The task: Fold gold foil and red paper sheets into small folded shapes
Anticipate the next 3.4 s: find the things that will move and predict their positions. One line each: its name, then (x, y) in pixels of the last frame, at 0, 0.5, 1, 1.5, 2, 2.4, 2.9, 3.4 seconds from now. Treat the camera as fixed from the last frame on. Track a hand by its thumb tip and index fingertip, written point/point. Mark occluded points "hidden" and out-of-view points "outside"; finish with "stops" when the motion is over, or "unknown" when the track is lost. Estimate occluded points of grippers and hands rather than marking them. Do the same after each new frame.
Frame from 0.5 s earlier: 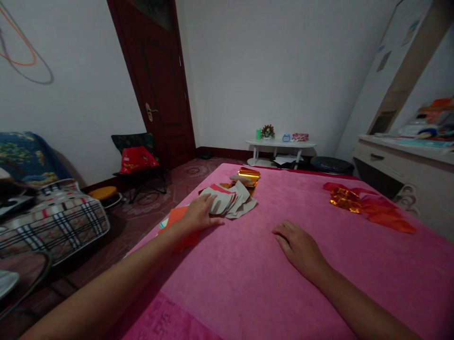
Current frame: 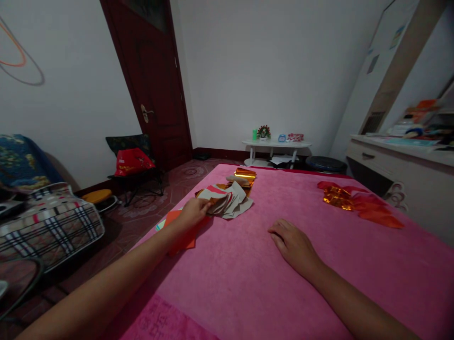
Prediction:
gold foil sheet with grey backing: (211, 195) (296, 245) (286, 250) (283, 237) (279, 238) (280, 235) (280, 234) (282, 246)
left hand: (211, 203)/(212, 208) (271, 254)/(285, 254) (273, 260)/(280, 258) (272, 234)/(261, 240) (274, 238)/(262, 211) (273, 229)/(268, 229) (269, 221)/(258, 232) (274, 225)/(265, 237)
right hand: (276, 234)/(270, 236) (312, 249)/(298, 238) (306, 263)/(296, 260) (304, 240)/(314, 255) (288, 236)/(290, 232) (287, 236)/(286, 231) (294, 226)/(298, 239) (290, 232)/(294, 240)

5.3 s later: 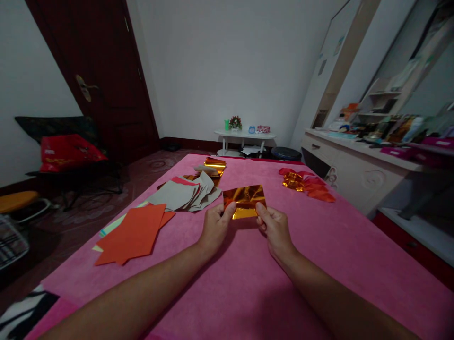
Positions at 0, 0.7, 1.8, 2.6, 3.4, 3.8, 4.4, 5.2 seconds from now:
right hand: (258, 205)/(260, 223) (254, 208)/(253, 227) (260, 204)/(255, 207) (264, 203)/(266, 195) (263, 205)/(263, 212) (262, 206)/(261, 202) (255, 209)/(253, 203) (256, 210)/(260, 200)

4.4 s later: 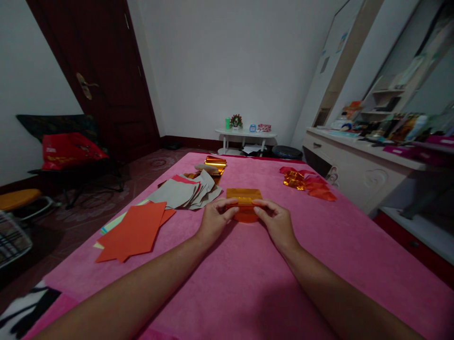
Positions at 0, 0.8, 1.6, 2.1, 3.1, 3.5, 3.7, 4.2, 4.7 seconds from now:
gold foil sheet with grey backing: (244, 205) (245, 208) (246, 216) (247, 219) (260, 220) (255, 222) (251, 215) (250, 219) (251, 220)
left hand: (239, 209)/(240, 201) (239, 209)/(238, 201) (237, 208)/(238, 208) (247, 214)/(247, 215) (225, 196)/(222, 205) (245, 208)/(246, 211) (241, 203)/(241, 207) (240, 206)/(241, 209) (238, 207)/(241, 211)
right hand: (255, 208)/(254, 202) (257, 208)/(261, 199) (257, 208)/(257, 208) (251, 215)/(247, 216) (270, 206)/(275, 216) (263, 207)/(263, 209) (263, 205)/(264, 197) (264, 204)/(264, 208) (262, 204)/(262, 208)

